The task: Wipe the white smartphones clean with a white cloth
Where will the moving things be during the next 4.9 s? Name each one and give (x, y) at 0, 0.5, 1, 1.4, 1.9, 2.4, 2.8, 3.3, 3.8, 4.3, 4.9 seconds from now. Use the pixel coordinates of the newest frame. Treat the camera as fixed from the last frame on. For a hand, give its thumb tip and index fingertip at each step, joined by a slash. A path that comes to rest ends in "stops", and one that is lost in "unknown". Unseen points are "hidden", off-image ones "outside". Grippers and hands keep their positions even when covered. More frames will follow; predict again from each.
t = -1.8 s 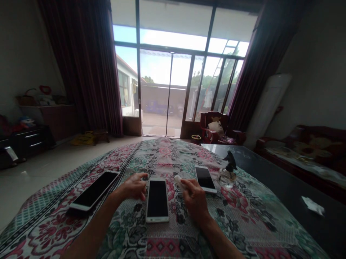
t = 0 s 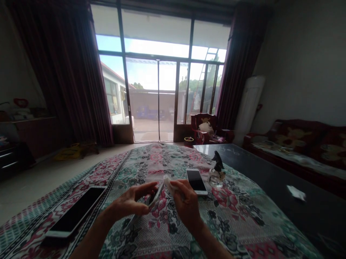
white smartphone: (147, 203) (145, 201) (145, 202) (141, 203) (142, 204) (145, 203) (144, 201) (147, 202) (152, 203) (151, 201) (154, 202)
white cloth: (167, 181) (161, 185) (161, 186) (158, 187) (158, 187) (165, 184) (161, 203) (176, 238) stops
left hand: (149, 210)/(159, 184) (149, 208)/(159, 182) (149, 208)/(159, 183) (150, 206)/(160, 182) (149, 206)/(159, 182) (148, 207)/(158, 184) (146, 207)/(156, 184) (151, 217)/(159, 187) (155, 218)/(163, 187) (157, 214)/(160, 184) (159, 216)/(162, 187)
right hand: (177, 192)/(170, 185) (171, 199)/(160, 191) (172, 200)/(161, 190) (169, 204)/(157, 192) (169, 203)/(158, 190) (173, 198)/(164, 186) (171, 206)/(163, 205) (176, 191)/(170, 191) (164, 220)/(162, 189) (164, 213)/(162, 187) (167, 211)/(161, 189)

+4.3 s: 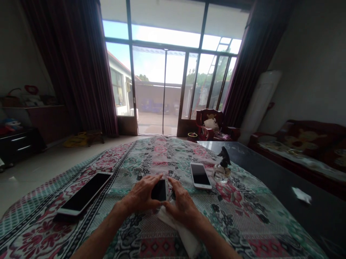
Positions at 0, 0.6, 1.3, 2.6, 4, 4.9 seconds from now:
white smartphone: (155, 190) (159, 191) (154, 193) (156, 187) (172, 171) (198, 172)
left hand: (160, 203)/(164, 174) (163, 204)/(167, 178) (142, 188)/(150, 180) (152, 184)/(153, 182) (167, 171)/(167, 166) (196, 171)/(196, 171)
right hand: (167, 203)/(167, 178) (170, 201)/(165, 180) (174, 191)/(171, 182) (166, 207)/(162, 186) (182, 188)/(181, 170) (209, 181)/(206, 173)

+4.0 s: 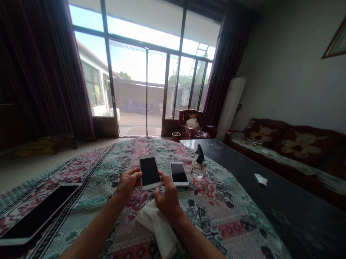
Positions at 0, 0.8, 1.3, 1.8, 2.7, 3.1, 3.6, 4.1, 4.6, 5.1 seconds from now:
white smartphone: (150, 173) (177, 171) stops
white smartphone: (41, 213) (41, 213) (41, 213) (41, 213) (41, 213) (50, 209) (56, 212) (88, 213) (125, 202) (133, 206)
white cloth: (158, 227) (158, 227) (158, 227) (158, 227) (158, 227) (158, 227) (158, 227) (158, 227) (142, 219) (145, 208)
left hand: (144, 174)/(144, 169) (175, 170)/(174, 170) (173, 171)/(175, 173) (173, 165)/(171, 163) (51, 216)/(37, 203) (49, 218)/(36, 204) (52, 226)/(45, 203) (87, 225)/(77, 204) (127, 213)/(116, 195) (136, 224)/(128, 198)
right hand: (159, 189)/(158, 171) (186, 178)/(184, 171) (187, 179)/(184, 171) (184, 177)/(183, 169) (83, 206)/(75, 197) (67, 219)/(60, 206) (66, 227)/(67, 205) (104, 224)/(98, 208) (146, 222)/(143, 212) (150, 207)/(145, 207)

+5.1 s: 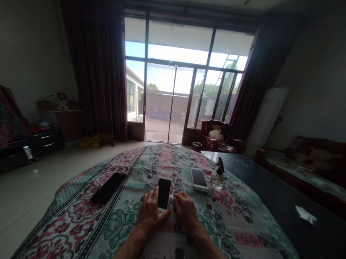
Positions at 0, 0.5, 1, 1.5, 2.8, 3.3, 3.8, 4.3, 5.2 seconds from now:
white cloth: (172, 198) (165, 184) (166, 178) (160, 183) (167, 183) (167, 184) (169, 179) (161, 187) (165, 176)
left hand: (165, 208)/(160, 188) (164, 212)/(156, 191) (163, 212)/(156, 192) (165, 212)/(158, 191) (164, 208)/(156, 188) (161, 209)/(157, 190) (163, 208)/(160, 190) (159, 208)/(159, 192) (157, 204)/(160, 192)
right hand: (176, 198)/(172, 198) (166, 184)/(164, 187) (166, 176)/(164, 180) (161, 184)/(160, 188) (168, 183)/(166, 186) (169, 185)/(167, 188) (170, 180)/(168, 183) (163, 188)/(161, 191) (168, 177)/(164, 178)

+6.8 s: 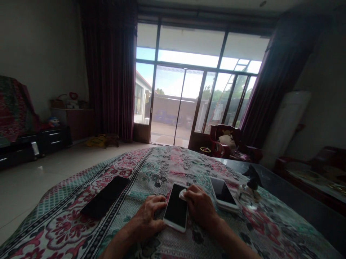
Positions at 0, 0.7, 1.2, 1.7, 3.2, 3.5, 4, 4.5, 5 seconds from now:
white cloth: (183, 194) (183, 194) (173, 214) (183, 196) (185, 186) (183, 192) (172, 207) (184, 183) (175, 199)
left hand: (162, 225)/(170, 204) (162, 225)/(171, 205) (165, 224)/(173, 209) (168, 225)/(174, 208) (170, 221)/(176, 207) (169, 221)/(174, 208) (164, 221)/(171, 205) (167, 222)/(173, 207) (167, 225)/(175, 210)
right hand: (188, 196)/(185, 200) (187, 195)/(186, 200) (182, 219)/(175, 216) (187, 196)/(185, 200) (188, 187)/(186, 190) (187, 193)/(185, 196) (176, 209)/(172, 209) (185, 185)/(183, 189) (180, 201)/(178, 204)

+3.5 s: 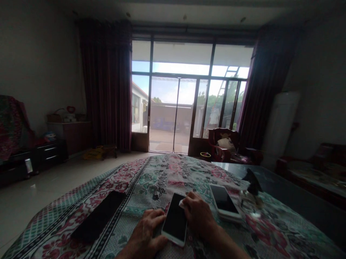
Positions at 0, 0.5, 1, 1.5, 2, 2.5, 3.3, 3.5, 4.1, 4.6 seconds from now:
white cloth: (182, 204) (171, 221) (183, 193) (174, 212) (178, 200) (165, 228) (172, 197) (172, 212) (177, 191) (188, 197)
left hand: (168, 238)/(173, 222) (163, 238)/(170, 219) (166, 239)/(172, 221) (166, 243)/(174, 225) (167, 235)/(172, 225) (160, 235)/(165, 230) (167, 234)/(171, 229) (166, 234)/(172, 227) (166, 233)/(170, 228) (159, 242)/(165, 210)
right hand: (186, 204)/(184, 208) (175, 223)/(171, 224) (184, 195)/(183, 200) (179, 214)/(177, 217) (181, 202)/(180, 208) (170, 227)/(168, 230) (175, 196)/(174, 202) (174, 214)/(174, 220) (180, 191)/(179, 197) (190, 201)/(186, 202)

